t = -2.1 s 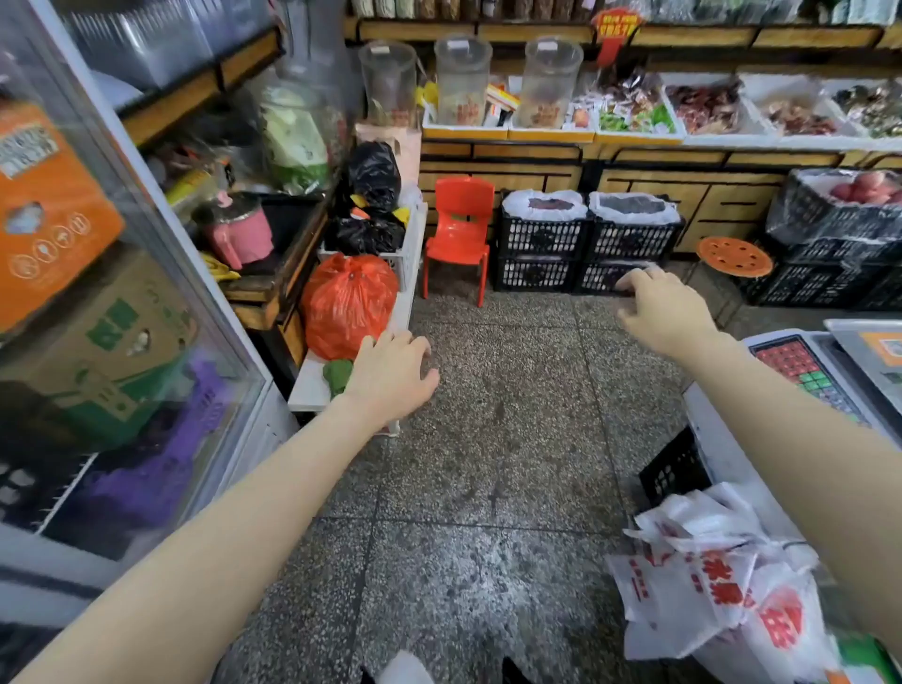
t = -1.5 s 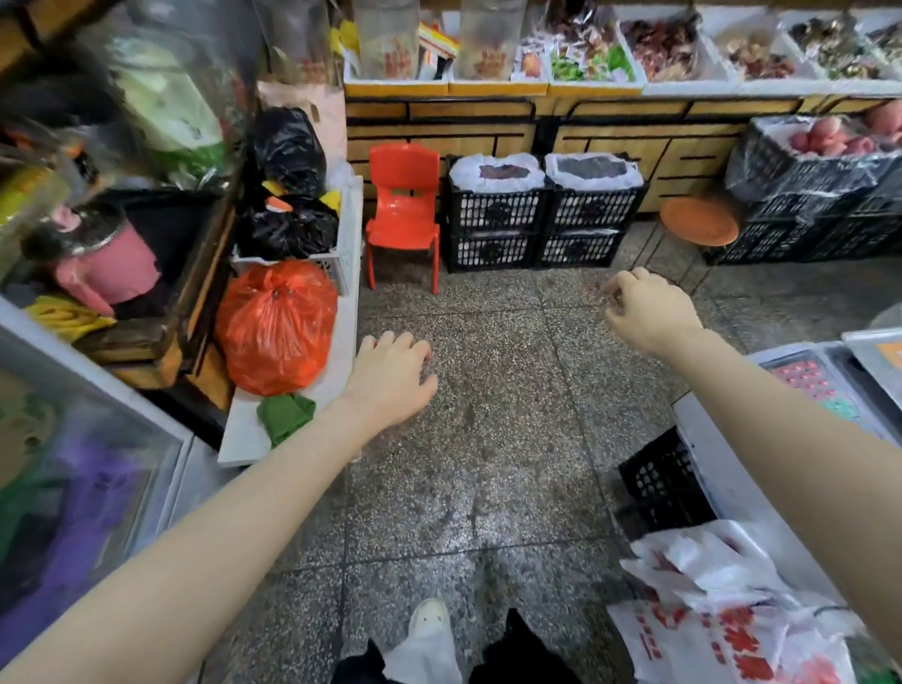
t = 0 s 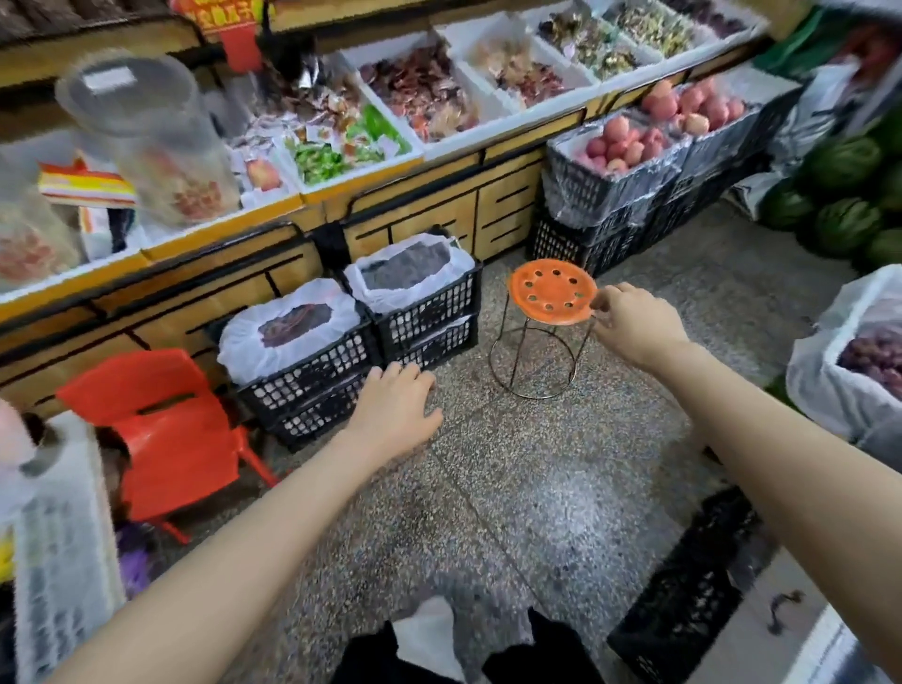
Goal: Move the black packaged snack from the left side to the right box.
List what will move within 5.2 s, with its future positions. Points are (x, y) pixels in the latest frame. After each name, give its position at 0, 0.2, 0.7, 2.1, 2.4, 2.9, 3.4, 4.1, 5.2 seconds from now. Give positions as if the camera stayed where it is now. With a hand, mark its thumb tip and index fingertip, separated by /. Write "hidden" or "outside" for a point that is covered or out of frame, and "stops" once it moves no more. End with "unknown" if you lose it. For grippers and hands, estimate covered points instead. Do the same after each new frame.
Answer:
left hand: (445, 395)/(434, 374) (470, 334)/(461, 317) (578, 254)/(567, 247) (647, 115)/(633, 117) (634, 104)/(620, 107) (579, 87)/(568, 91) (557, 94)/(547, 100) (468, 111)/(455, 112) (438, 112)/(430, 115)
right hand: (595, 312)/(597, 295) (618, 266)/(620, 254) (680, 199)/(680, 194) (681, 83)/(676, 86) (661, 71)/(656, 74) (616, 50)/(609, 50) (581, 49)/(573, 50) (496, 83)/(482, 79) (468, 125)/(461, 121)

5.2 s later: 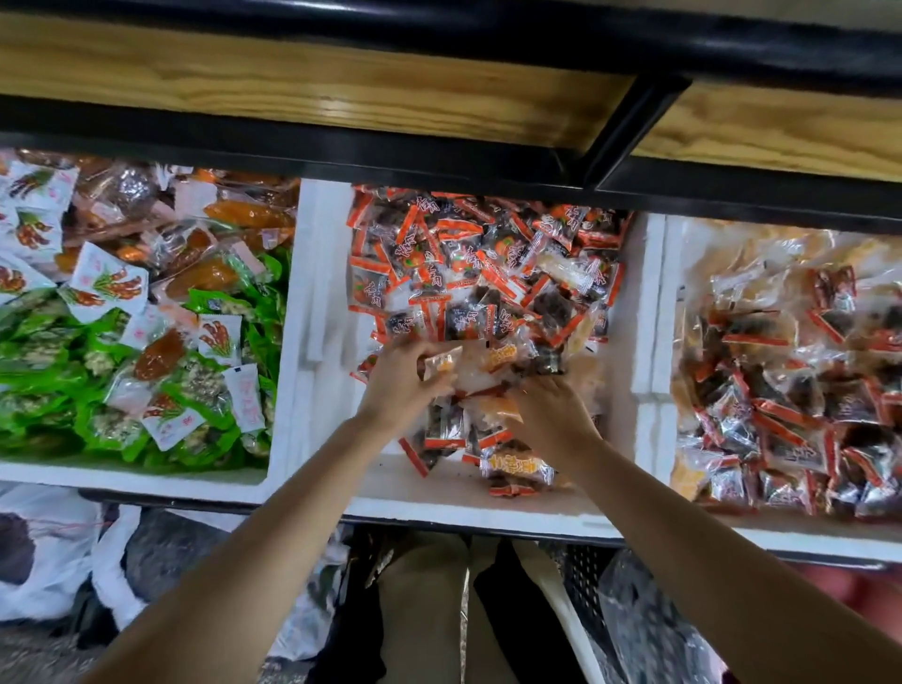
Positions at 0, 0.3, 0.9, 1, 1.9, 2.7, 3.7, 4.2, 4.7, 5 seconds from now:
yellow snack packets: (444, 364) (462, 366) (464, 374) (484, 357) (806, 313) hidden hidden hidden hidden hidden
yellow snack packets: (496, 381) (508, 374) (524, 380) (558, 378) (867, 329) (805, 330) (805, 330) (805, 330) (805, 330) hidden
clear packet of yellow snack: (564, 271) (564, 271) (564, 271) (564, 271) (564, 271) (564, 271) (538, 306) (485, 346) (590, 346) (764, 287)
yellow snack packets: hidden hidden (586, 336) (586, 336) (586, 336) (592, 333) (583, 384) (570, 381) (719, 368) (842, 313)
left hand: (452, 370)/(440, 351) (477, 384)/(447, 335) (482, 398)/(454, 407) (512, 381)/(489, 380) (845, 348)/(830, 308) (512, 370)/(499, 342) (529, 315)/(518, 291) (496, 356)/(483, 352) (608, 356)/(595, 348) (788, 291)/(755, 279)
right hand: (515, 430)/(515, 397) (518, 391)/(530, 361) (529, 395)/(527, 353) (570, 392)/(571, 357) (864, 352)/outside (565, 355)/(607, 302) (582, 389)/(573, 353) (576, 391)/(566, 357) (691, 368)/(707, 331) (824, 307)/(868, 276)

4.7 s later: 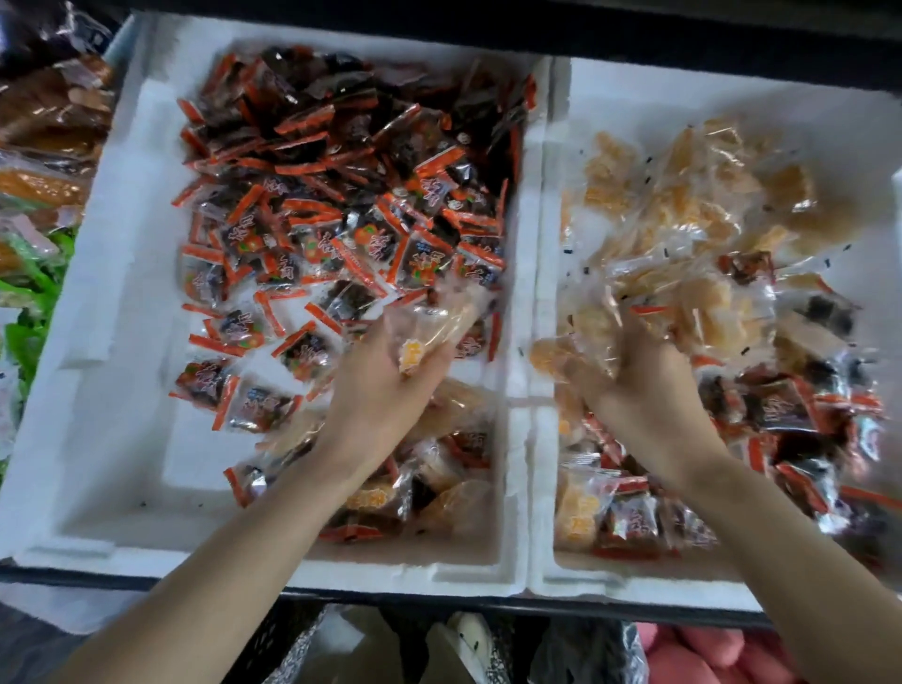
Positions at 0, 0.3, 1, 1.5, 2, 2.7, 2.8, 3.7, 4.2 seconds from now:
clear packet of yellow snack: (434, 327) (652, 260) (642, 280) stops
yellow snack packets: (585, 346) (740, 282) (742, 322) hidden hidden hidden hidden hidden hidden
yellow snack packets: (374, 496) (374, 496) (374, 496) (374, 496) (372, 477) (349, 458) (350, 423) (627, 269) hidden
yellow snack packets: hidden hidden (460, 401) (434, 416) (443, 409) (422, 419) (434, 396) (717, 292) (702, 300)
clear packet of yellow snack: hidden (661, 308) (638, 348) stops
left hand: (451, 338)/(436, 329) (675, 261)/(640, 252) (425, 418)/(418, 390) (320, 436)/(320, 396) (372, 480)/(372, 441) (356, 468)/(357, 439) (366, 437)/(363, 410) (627, 293)/(623, 254) (434, 484)/(432, 434)
right hand: (555, 350)/(578, 307) (718, 278)/(766, 241) (539, 418)/(516, 374) (453, 415)/(428, 364) (437, 414)/(426, 387) (405, 425)/(413, 392) (415, 409)/(419, 373) (682, 327)/(693, 272) (474, 490)/(465, 500)

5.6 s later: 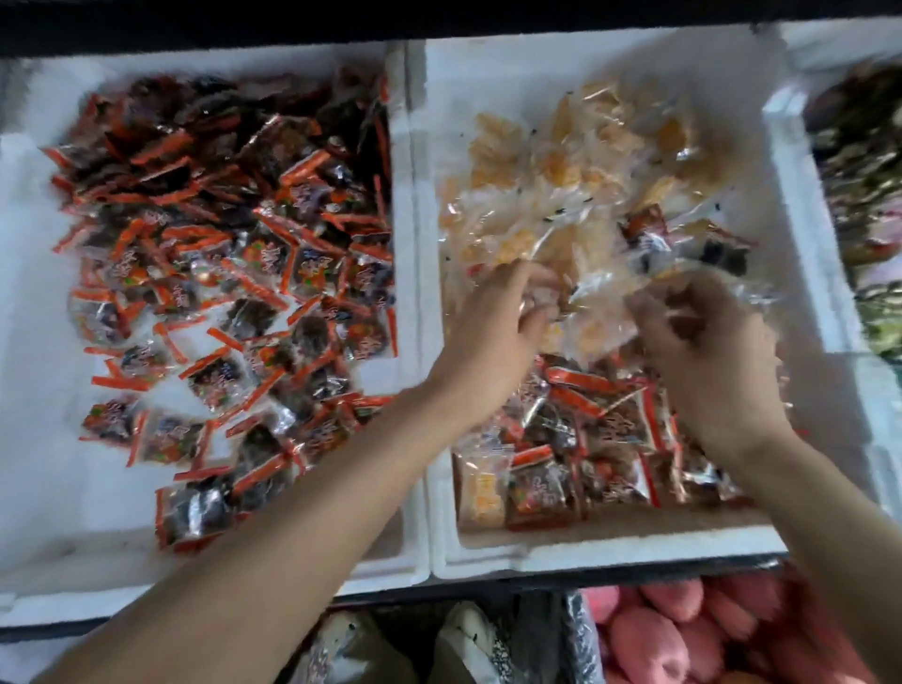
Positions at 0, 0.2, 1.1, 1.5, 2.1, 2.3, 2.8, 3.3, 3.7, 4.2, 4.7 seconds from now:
yellow snack packets: (589, 313) (656, 283) (656, 283) hidden hidden hidden hidden hidden hidden hidden hidden
black snack packets with red edges: (521, 402) (521, 402) (528, 368) (445, 401) (174, 408) (187, 417) hidden hidden hidden hidden hidden
black snack packets with red edges: (581, 388) (581, 388) (592, 375) (513, 391) (280, 357) (311, 356) (349, 371) (355, 372) (368, 377) (330, 361) (361, 356)
left hand: (551, 303)/(554, 278) (605, 272)/(615, 221) (524, 369)/(509, 325) (456, 392)/(469, 382) (201, 426)/(182, 383) (177, 431)/(181, 386) (291, 493)/(292, 436) (293, 468)/(287, 418) (245, 503)/(256, 438) (224, 449)/(221, 400) (408, 484)/(426, 446)
right hand: (636, 290)/(639, 300) (678, 265)/(707, 232) (606, 366)/(609, 319) (479, 404)/(487, 351) (265, 356)/(270, 321) (301, 350)/(299, 307) (346, 499)/(324, 437) (361, 363)/(353, 336) (380, 499)/(318, 452) (335, 381)/(292, 339) (476, 461)/(484, 424)

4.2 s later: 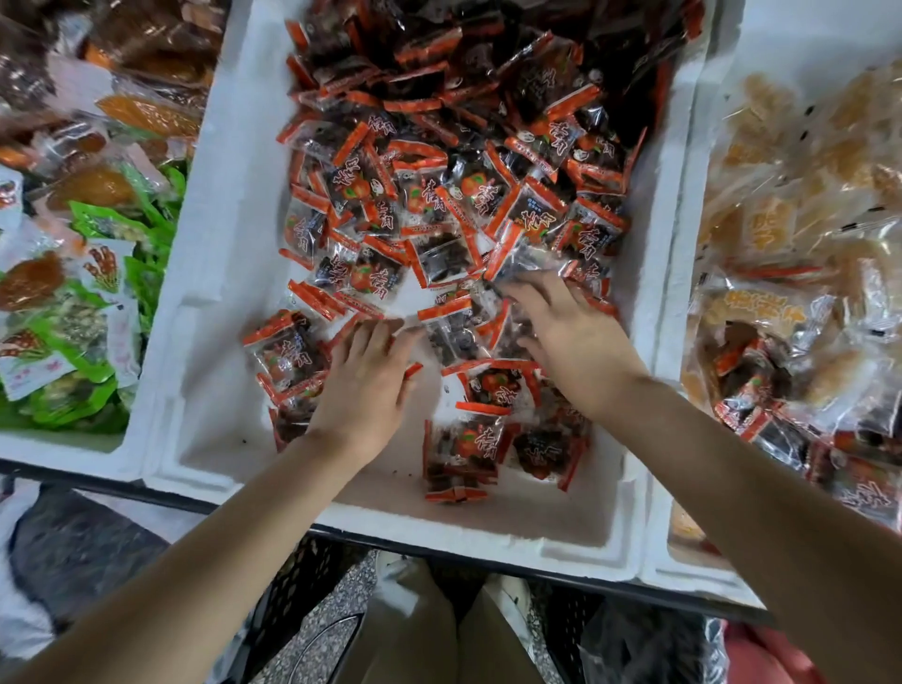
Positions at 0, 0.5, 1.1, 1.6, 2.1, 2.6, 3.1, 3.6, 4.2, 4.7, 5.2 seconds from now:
black snack packets with red edges: (524, 322) (568, 326) (568, 326) (568, 326) (568, 326) (568, 326) (568, 326) hidden hidden hidden hidden
black snack packet with red edges: hidden hidden (795, 462) (795, 462) (803, 467) (776, 486) (776, 399) (455, 370) (460, 379) stops
black snack packet with red edges: hidden hidden outside outside outside outside outside (541, 366) hidden hidden hidden
black snack packet with red edges: hidden hidden (724, 369) (724, 369) (724, 369) (724, 369) (724, 369) (724, 369) (724, 369) (744, 321) (748, 321)
left hand: (402, 384)/(411, 336) (642, 483)/(655, 446) (707, 558)/(708, 496) (753, 478)/(756, 451) (792, 478)/(815, 409) (788, 500)/(778, 450) (769, 416)/(766, 376) (462, 363)/(446, 345) (703, 355)/(733, 314) (787, 352)/(773, 315) (822, 300)/(817, 282)
right hand: (537, 346)/(505, 291) (731, 481)/(714, 436) (769, 554)/(758, 506) (794, 566)/(736, 521) (776, 565)/(793, 509) (866, 492)/(891, 463) (901, 437)/outside (538, 356)/(546, 300) (799, 368)/(808, 335) (792, 449)/(815, 396) outside

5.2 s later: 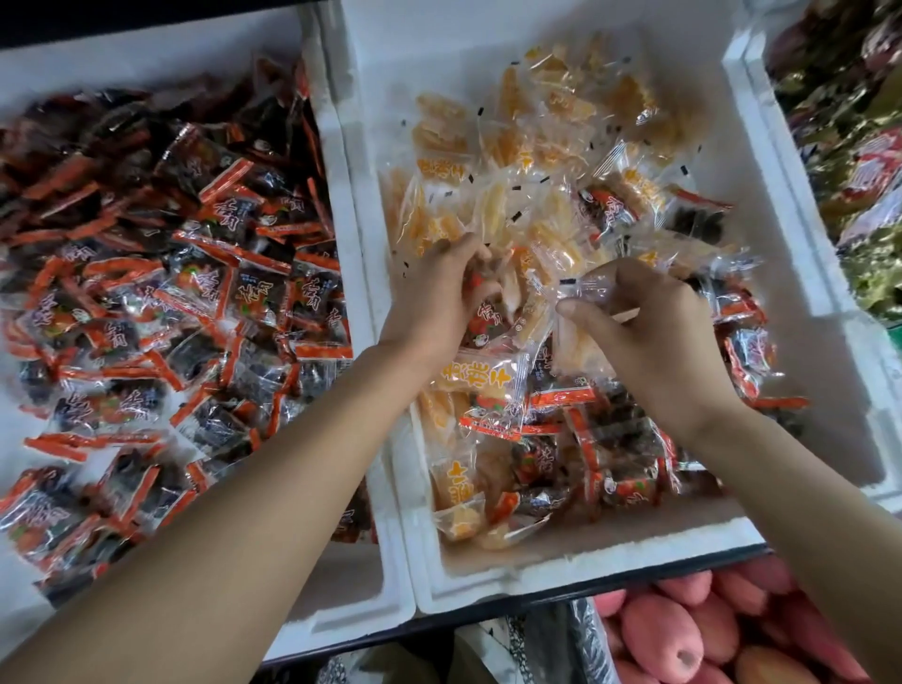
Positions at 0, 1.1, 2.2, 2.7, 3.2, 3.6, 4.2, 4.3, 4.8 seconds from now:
black snack packet with red edges: (486, 310) (380, 311) (361, 324) (248, 390) (247, 445) stops
black snack packet with red edges: hidden (492, 303) (468, 306) (300, 367) (312, 387) (321, 403) stops
left hand: (499, 280)/(494, 265) (357, 302)/(358, 289) (365, 334)/(340, 293) (250, 399)/(237, 396) (339, 399)/(342, 354) (518, 386)/(508, 377) (541, 369)/(491, 317) (546, 379)/(498, 330) (500, 383)/(501, 354)
right hand: (559, 296)/(586, 306) (471, 317)/(481, 282) (471, 301)/(467, 280) (293, 346)/(291, 315) (439, 395)/(427, 347) (552, 410)/(519, 330) (591, 356)/(582, 307) (599, 353)/(581, 308) (546, 412)/(548, 367)

